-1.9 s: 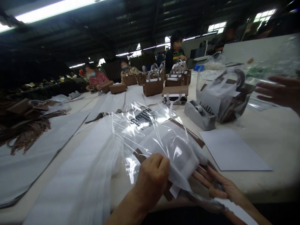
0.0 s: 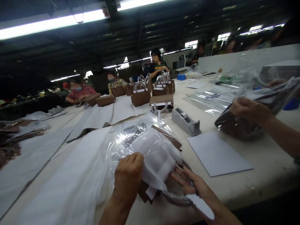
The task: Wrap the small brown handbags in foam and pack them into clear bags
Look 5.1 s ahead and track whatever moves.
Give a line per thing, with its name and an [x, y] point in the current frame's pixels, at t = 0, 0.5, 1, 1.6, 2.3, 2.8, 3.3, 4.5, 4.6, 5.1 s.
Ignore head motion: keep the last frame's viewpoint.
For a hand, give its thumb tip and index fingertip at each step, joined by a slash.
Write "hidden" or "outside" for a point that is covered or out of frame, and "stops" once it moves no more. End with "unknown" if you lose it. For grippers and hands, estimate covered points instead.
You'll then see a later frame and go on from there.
foam-wrapped brown handbag: [155, 161] [148, 151] stops
clear plastic bag with logo: [138, 147] [134, 147] [135, 151] [135, 151] [135, 151] [130, 144] [132, 145] [152, 142] stops
white cardboard sheet: [217, 153] [217, 153] [214, 151] [212, 150] [185, 159] [155, 169] [142, 152] [149, 146] stops
white cardboard sheet: hidden hidden hidden hidden hidden [211, 152] [211, 152] [214, 149] [214, 149] [231, 165]
left hand: [141, 159]/[143, 159] [149, 162]/[146, 148] [216, 209]/[221, 203] [209, 164]/[204, 163] [186, 189]/[179, 179] [134, 166]/[136, 161] [142, 172]/[144, 167] [205, 190]/[206, 180] [214, 174]/[213, 173] [213, 177]/[222, 190]
right hand: [180, 167]/[176, 163] [185, 162]/[182, 156] [226, 169]/[215, 159] [230, 168]/[220, 161] unknown

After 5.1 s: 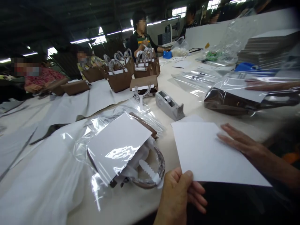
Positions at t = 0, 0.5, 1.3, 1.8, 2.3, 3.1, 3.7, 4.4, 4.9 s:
foam-wrapped brown handbag: [123, 150] [123, 150] [124, 141] [121, 140] [119, 138] [116, 137] [116, 137] [108, 130] [104, 127]
clear plastic bag with logo: [112, 147] [112, 147] [120, 143] [112, 138] [109, 135] [104, 134] [103, 134] [103, 138] [98, 134]
white cardboard sheet: [119, 146] [119, 146] [115, 133] [112, 132] [113, 132] [107, 131] [107, 132] hidden hidden
white cardboard sheet: [211, 153] [209, 212] [149, 161] [142, 153] [132, 164] [121, 168] [120, 157] [119, 146] [110, 146]
left hand: [192, 170]/[200, 181] [140, 170]/[140, 166] [131, 157]/[128, 153] [133, 153]/[130, 150] [132, 168]/[124, 140] [108, 151]/[108, 143] [121, 166]/[120, 154] [90, 126]/[92, 123] [87, 122]/[88, 120]
right hand: [233, 151]/[222, 136] [222, 195]/[206, 194] [151, 155]/[147, 156] [140, 151]/[136, 153] [133, 151]/[128, 160] [130, 152]/[128, 156] [128, 148]/[125, 150] [129, 151]/[128, 147] [127, 143]/[127, 146]

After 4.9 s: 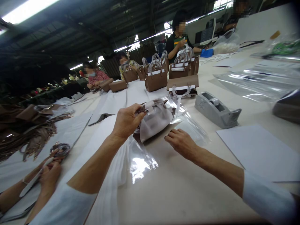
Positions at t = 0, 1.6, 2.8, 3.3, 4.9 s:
foam-wrapped brown handbag: [152, 120] hidden [184, 211] [212, 170] hidden
clear plastic bag with logo: [152, 125] hidden [183, 196] [212, 151] hidden
left hand: [146, 112]/[145, 111] [158, 92]/[167, 68] [126, 121]/[128, 98] [138, 153]/[142, 144] unknown

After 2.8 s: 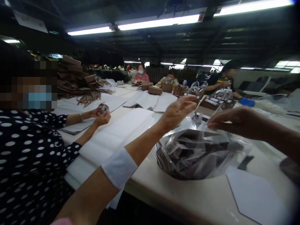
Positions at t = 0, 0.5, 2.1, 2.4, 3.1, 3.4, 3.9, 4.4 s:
foam-wrapped brown handbag: [197, 155] [218, 147] hidden hidden [206, 164] [205, 168] [205, 161] [211, 158]
clear plastic bag with logo: [199, 149] [222, 139] hidden hidden [206, 162] [208, 165] [203, 161] [209, 158]
white cardboard sheet: hidden [214, 163] hidden hidden [189, 173] [185, 177] hidden hidden
left hand: [196, 107]/[197, 100] [168, 133]/[169, 132] unknown
right hand: [210, 128]/[209, 128] [225, 110]/[227, 114] unknown

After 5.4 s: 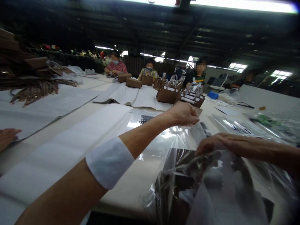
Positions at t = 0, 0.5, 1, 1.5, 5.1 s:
foam-wrapped brown handbag: [211, 191] [214, 199] [220, 199] [231, 199] hidden
clear plastic bag with logo: [206, 181] [212, 185] [228, 191] [232, 187] hidden
white cardboard sheet: [180, 159] [192, 163] hidden hidden hidden
left hand: [199, 121]/[195, 127] [204, 121]/[199, 127] [213, 117]/[206, 124] [274, 153]/[261, 160] [66, 161]/[62, 166]
right hand: [205, 141]/[197, 152] [207, 157]/[212, 164] unknown

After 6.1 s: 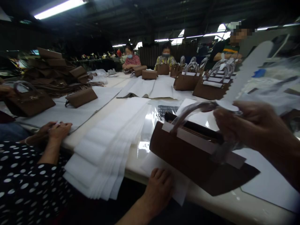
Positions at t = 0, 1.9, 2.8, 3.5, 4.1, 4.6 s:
small brown handbag: [199, 156] [181, 148] [184, 155] [180, 153] [180, 149] [197, 156]
white foam sheet: [169, 172] [184, 92] [178, 130] [171, 148] [187, 133] [194, 166]
right hand: [205, 118]/[219, 131] [192, 90]/[185, 84] [189, 117]/[183, 117] [195, 114]/[196, 107] [195, 108]/[194, 107] [196, 113]/[195, 112]

